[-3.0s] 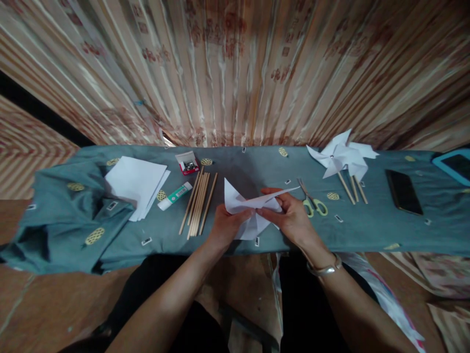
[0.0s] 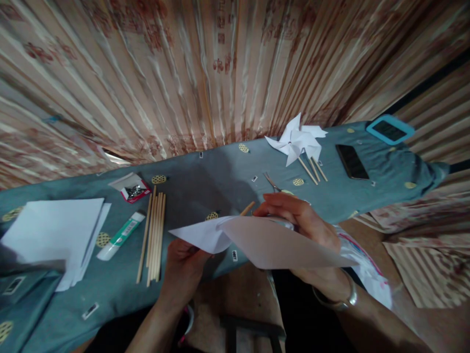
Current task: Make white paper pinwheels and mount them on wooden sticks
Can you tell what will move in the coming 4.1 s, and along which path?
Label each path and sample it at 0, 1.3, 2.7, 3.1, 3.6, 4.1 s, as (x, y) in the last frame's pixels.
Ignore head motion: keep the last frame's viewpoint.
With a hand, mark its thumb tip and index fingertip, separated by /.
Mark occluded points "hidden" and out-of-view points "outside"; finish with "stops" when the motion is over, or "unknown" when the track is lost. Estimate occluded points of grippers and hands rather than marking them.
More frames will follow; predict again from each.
white paper pinwheel: (250, 239) (248, 239) (237, 222) (234, 225) (237, 228) (234, 236)
wooden stick: (224, 228) (223, 232) (221, 233) (220, 235) (222, 246) (221, 278)
left hand: (221, 240)/(219, 237) (220, 241)/(218, 231) (216, 236)/(219, 238) (214, 240)/(217, 241) (221, 254)/(222, 244) (226, 289)/(226, 286)
right hand: (261, 230)/(263, 199) (264, 231)/(263, 203) (245, 218)/(243, 209) (238, 220)/(237, 212) (244, 224)/(242, 215) (236, 237)/(229, 229)

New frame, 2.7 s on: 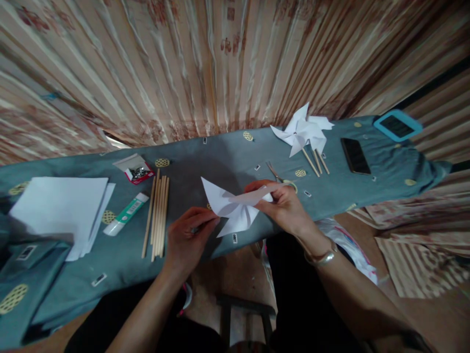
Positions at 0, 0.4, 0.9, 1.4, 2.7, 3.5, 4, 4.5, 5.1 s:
white paper pinwheel: (239, 205) (235, 208) (238, 212) (235, 219) (230, 226) (230, 228) (229, 227) (226, 225) (206, 174)
wooden stick: (222, 215) (221, 217) (223, 227) (221, 254) (232, 273) (233, 269) (232, 273) (231, 270) (223, 231)
left hand: (218, 218)/(221, 220) (215, 222)/(218, 223) (222, 235)/(223, 226) (225, 265)/(225, 264) (237, 273)/(243, 277) (236, 269)/(244, 275) (236, 272)/(244, 276) (235, 270)/(242, 267) (229, 229)/(234, 222)
right hand: (247, 201)/(245, 193) (240, 203)/(239, 196) (246, 208)/(243, 200) (237, 220)/(230, 212) (235, 225)/(234, 222) (235, 226)/(233, 225) (234, 226)/(235, 225) (234, 208)/(234, 200) (253, 194)/(248, 190)

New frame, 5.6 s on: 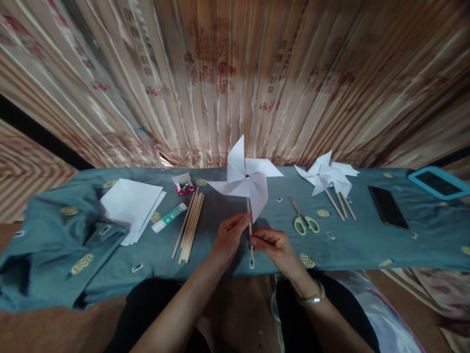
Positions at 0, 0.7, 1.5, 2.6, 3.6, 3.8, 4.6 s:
white paper pinwheel: (247, 176) (242, 177) (256, 186) (258, 184) (266, 190) (265, 189) (260, 187)
wooden stick: (250, 218) (246, 216) (252, 223) (253, 221) (258, 227) (257, 226) (254, 223)
left hand: (253, 215)/(256, 222) (252, 229)/(250, 223) (256, 239)/(255, 231) (258, 235)/(255, 228) (260, 243)/(259, 235) (259, 241)/(259, 235) (257, 238)/(257, 230)
right hand: (249, 240)/(249, 244) (260, 224)/(258, 230) (281, 201)/(283, 196) (261, 215)/(262, 222) (293, 199)/(296, 196) (291, 201)/(294, 198) (280, 210)/(280, 217)

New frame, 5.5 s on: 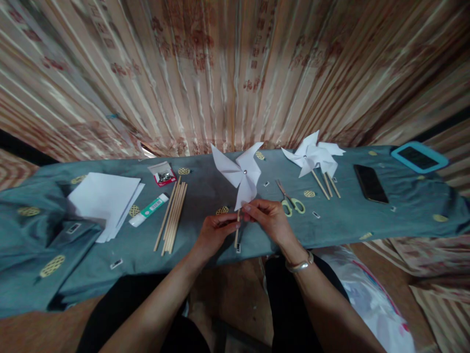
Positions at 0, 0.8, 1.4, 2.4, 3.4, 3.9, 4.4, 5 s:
white paper pinwheel: (244, 173) (248, 173) (246, 173) (245, 173) (246, 173) (247, 174) (268, 193) (269, 202)
wooden stick: (239, 209) (243, 211) (241, 210) (242, 212) (245, 213) (245, 214) (254, 230) (252, 238)
left hand: (242, 223)/(245, 218) (247, 230)/(247, 223) (244, 227)/(244, 220) (247, 226)/(246, 219) (251, 228)/(251, 224) (249, 228)/(249, 221) (253, 247)/(256, 242) (254, 251)/(255, 254)
right hand: (243, 206)/(244, 215) (267, 189)/(265, 182) (265, 194)/(264, 189) (257, 200)/(255, 195) (245, 208)/(249, 211) (278, 200)/(275, 200) (278, 187)/(273, 189) (267, 204)/(270, 201)

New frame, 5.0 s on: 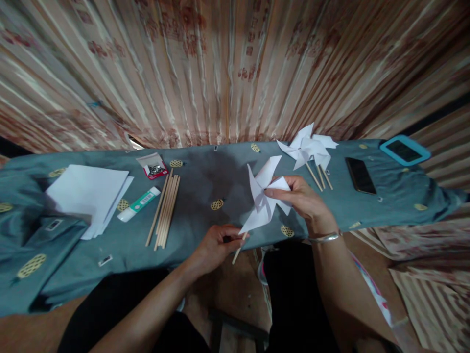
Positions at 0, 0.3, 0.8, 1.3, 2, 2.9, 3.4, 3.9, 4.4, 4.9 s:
white paper pinwheel: (264, 193) (262, 192) (255, 193) (251, 195) (253, 192) (238, 171) (233, 162) (234, 160) (227, 156) (231, 152)
wooden stick: (248, 230) (246, 231) (239, 232) (236, 232) (237, 230) (231, 210) (231, 202) (232, 203) (231, 198) (235, 195)
left hand: (249, 243)/(250, 245) (248, 242)/(249, 245) (243, 237)/(237, 251) (237, 238)/(231, 253) (238, 235)/(240, 245) (236, 222)/(236, 219) (235, 214)/(235, 209) (238, 214)/(238, 208) (238, 207)/(237, 203) (240, 209)/(239, 203)
right hand: (263, 195)/(265, 193) (260, 194)/(262, 191) (253, 195)/(254, 192) (251, 195)/(251, 194) (252, 192)/(253, 191) (272, 178)/(266, 183) (254, 188)/(253, 194) (241, 200)/(241, 203) (238, 202)/(237, 200) (230, 190)/(234, 198)

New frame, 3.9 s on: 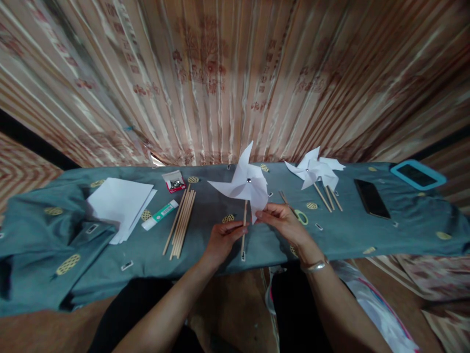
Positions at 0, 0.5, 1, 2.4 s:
white paper pinwheel: (248, 179) (241, 175) (245, 172) (304, 170)
wooden stick: (245, 218) (244, 213) (248, 210) (312, 193)
right hand: (254, 216)/(254, 218) (251, 217)/(250, 215) (244, 206)/(247, 214) (309, 188)/(311, 188)

